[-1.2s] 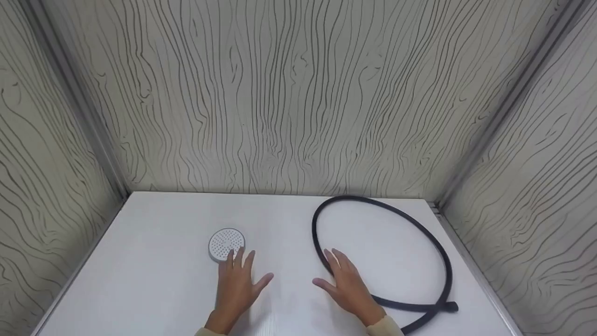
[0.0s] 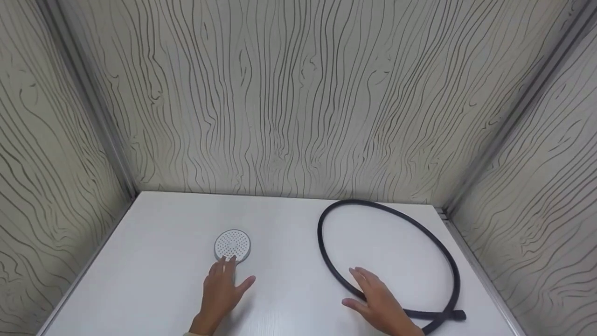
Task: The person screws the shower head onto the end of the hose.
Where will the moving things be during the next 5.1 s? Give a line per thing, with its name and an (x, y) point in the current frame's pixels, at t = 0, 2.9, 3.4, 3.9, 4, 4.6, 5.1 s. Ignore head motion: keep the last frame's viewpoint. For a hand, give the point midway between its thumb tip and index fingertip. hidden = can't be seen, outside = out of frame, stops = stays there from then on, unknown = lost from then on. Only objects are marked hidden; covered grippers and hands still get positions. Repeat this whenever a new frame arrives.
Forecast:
left hand: (252, 274) (239, 287) (240, 289) (239, 293) (240, 292) (244, 290) (247, 290)

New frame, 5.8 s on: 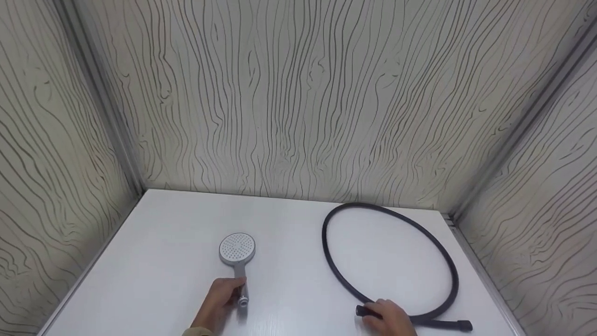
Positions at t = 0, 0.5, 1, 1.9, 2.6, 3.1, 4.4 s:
chrome shower head: (239, 263) (239, 261) (238, 256) (234, 249) (230, 246) (230, 245) (237, 246)
left hand: (252, 289) (251, 288) (253, 282) (257, 274) (258, 269) (258, 267) (266, 266)
right hand: (369, 320) (368, 318) (367, 313) (366, 304) (367, 297) (364, 295) (358, 291)

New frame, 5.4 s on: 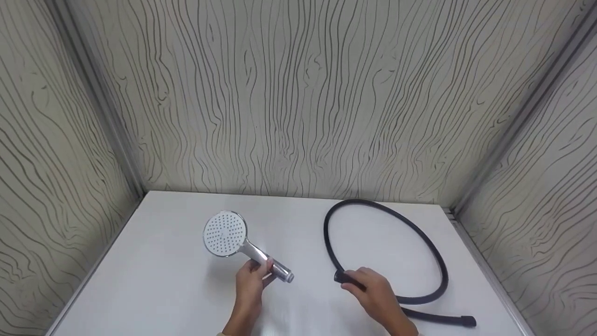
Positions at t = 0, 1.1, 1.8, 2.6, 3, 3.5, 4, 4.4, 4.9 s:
chrome shower head: (243, 245) (251, 244) (251, 245) (249, 253) (248, 257) stops
left hand: (276, 264) (286, 262) (289, 262) (286, 270) (286, 273) stops
right hand: (347, 288) (328, 288) (315, 289) (314, 296) (314, 299) stops

